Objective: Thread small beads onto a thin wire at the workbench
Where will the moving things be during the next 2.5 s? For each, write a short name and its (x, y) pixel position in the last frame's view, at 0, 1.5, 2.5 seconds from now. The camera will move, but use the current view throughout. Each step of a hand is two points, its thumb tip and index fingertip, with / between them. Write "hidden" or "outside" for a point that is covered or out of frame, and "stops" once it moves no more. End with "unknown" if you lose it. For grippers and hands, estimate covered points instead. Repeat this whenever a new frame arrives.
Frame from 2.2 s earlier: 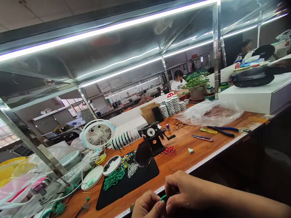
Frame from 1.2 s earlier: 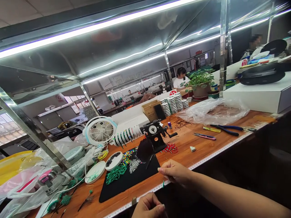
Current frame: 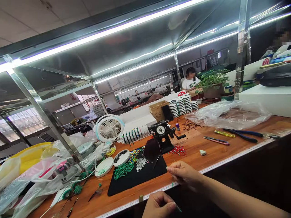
thin wire with green beads: (173, 187) (175, 184) (154, 193)
left hand: (175, 203)/(172, 208) (177, 197)/(174, 205) (145, 213)/(142, 198)

